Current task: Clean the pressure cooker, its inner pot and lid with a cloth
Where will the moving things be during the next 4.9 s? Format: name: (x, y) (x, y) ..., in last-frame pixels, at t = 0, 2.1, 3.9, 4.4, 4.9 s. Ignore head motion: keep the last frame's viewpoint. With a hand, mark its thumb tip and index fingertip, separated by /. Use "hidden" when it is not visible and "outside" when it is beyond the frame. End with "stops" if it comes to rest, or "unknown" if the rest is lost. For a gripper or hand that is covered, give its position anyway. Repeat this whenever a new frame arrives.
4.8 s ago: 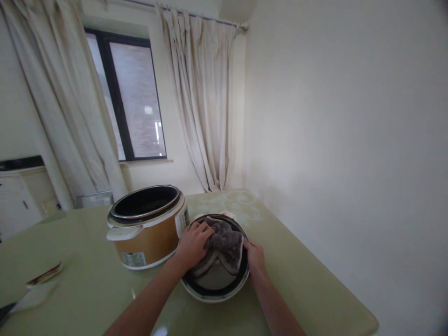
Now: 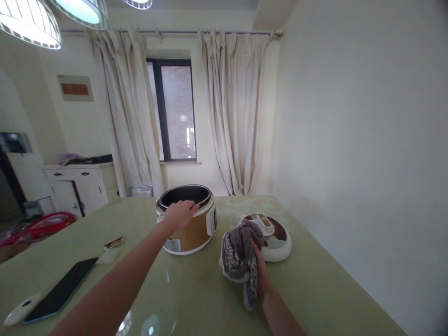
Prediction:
gray patterned cloth: hidden (286, 259) hidden (283, 285) (281, 285)
black-lined inner pot: (185, 197) (230, 268) (227, 268) (233, 270) (226, 268)
left hand: (198, 205)/(193, 210) (240, 303)/(232, 315) (248, 302)/(240, 305) (240, 313)/(229, 311) (239, 311)/(237, 306)

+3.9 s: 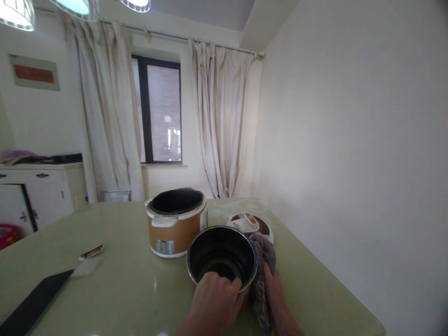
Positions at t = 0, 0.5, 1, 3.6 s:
gray patterned cloth: hidden (269, 271) (268, 271) (182, 267)
left hand: (242, 289)/(234, 294) (235, 300)/(225, 300) (234, 298)/(233, 295) (186, 253)/(184, 253)

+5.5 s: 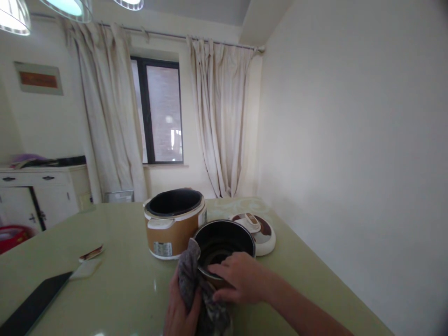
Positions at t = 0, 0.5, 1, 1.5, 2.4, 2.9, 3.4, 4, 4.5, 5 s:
gray patterned cloth: (197, 291) (191, 270) (197, 281) (201, 293) (214, 304) (205, 305) (215, 302) (205, 307) (184, 291) (182, 283)
black-lined inner pot: (224, 254) (227, 254) (226, 252) (224, 248) (224, 249) (225, 249) (223, 247) (224, 249) (220, 255) (224, 266)
left hand: (196, 286)/(180, 266) (199, 275)/(193, 262) (195, 265)/(181, 249) (196, 266)/(188, 253) (221, 293)/(194, 264) (206, 282)/(194, 254) (222, 295)/(199, 273) (202, 280)/(193, 265) (182, 252)/(183, 254) (180, 248)/(179, 248)
right hand: (212, 305)/(214, 274) (195, 279)/(205, 276) (209, 282)/(225, 277) (210, 273)/(221, 274) (208, 269)/(218, 270) (209, 271)/(219, 272) (210, 267)/(219, 273) (209, 269)/(218, 274) (219, 274)/(229, 282) (241, 266)/(249, 278)

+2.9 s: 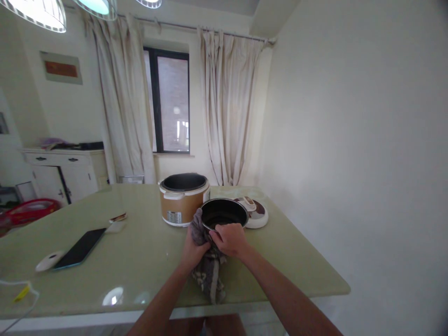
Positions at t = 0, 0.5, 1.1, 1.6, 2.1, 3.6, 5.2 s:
gray patterned cloth: (207, 256) (214, 255) (206, 258) (191, 248) (190, 240) hidden (204, 226)
black-lined inner pot: (224, 218) (223, 217) (223, 218) (220, 222) (223, 229) (221, 229) (216, 227)
left hand: (209, 241)/(200, 222) (220, 251)/(203, 236) (205, 239)/(198, 230) (189, 221)/(190, 223) (189, 216)/(187, 217) (197, 221)/(199, 211) (211, 240)/(204, 237)
right hand: (211, 232)/(218, 235) (212, 229)/(218, 236) (211, 231)/(218, 237) (218, 234)/(226, 242) (236, 228)/(242, 239) unknown

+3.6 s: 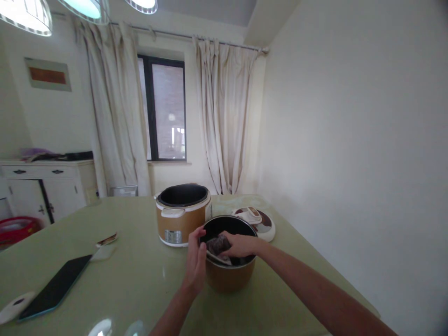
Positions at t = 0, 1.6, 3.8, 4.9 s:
gray patterned cloth: hidden (207, 244) (231, 252) (220, 232)
left hand: (202, 243)/(202, 229) (218, 264)/(211, 261) (221, 265)/(206, 246) (232, 272)/(219, 271)

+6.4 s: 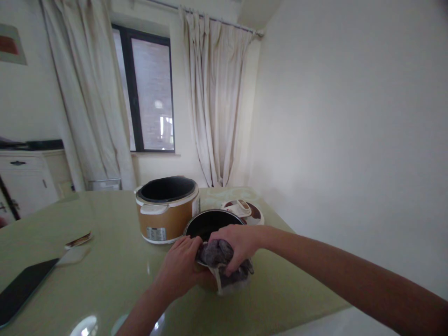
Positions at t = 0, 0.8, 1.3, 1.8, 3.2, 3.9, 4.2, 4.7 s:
gray patterned cloth: (226, 262) (239, 269) (235, 267) (241, 257) (230, 278) (236, 271) (245, 268) (234, 288)
black-lined inner pot: (215, 237) (210, 238) (209, 238) (204, 245) (191, 254) (196, 250) (204, 253) (198, 250)
left hand: (208, 267)/(203, 252) (219, 267)/(216, 268) (221, 275)/(217, 267) (218, 282)/(209, 268) (214, 279)/(213, 267) (225, 275)/(219, 264) (211, 291)/(205, 286) (220, 268)/(218, 268)
right hand: (230, 277)/(211, 248) (231, 280)/(237, 256) (229, 273)/(235, 253) (240, 244)/(239, 240) (233, 262)/(231, 253) (239, 255)/(239, 250) (248, 251)/(252, 240) (234, 270)/(239, 252)

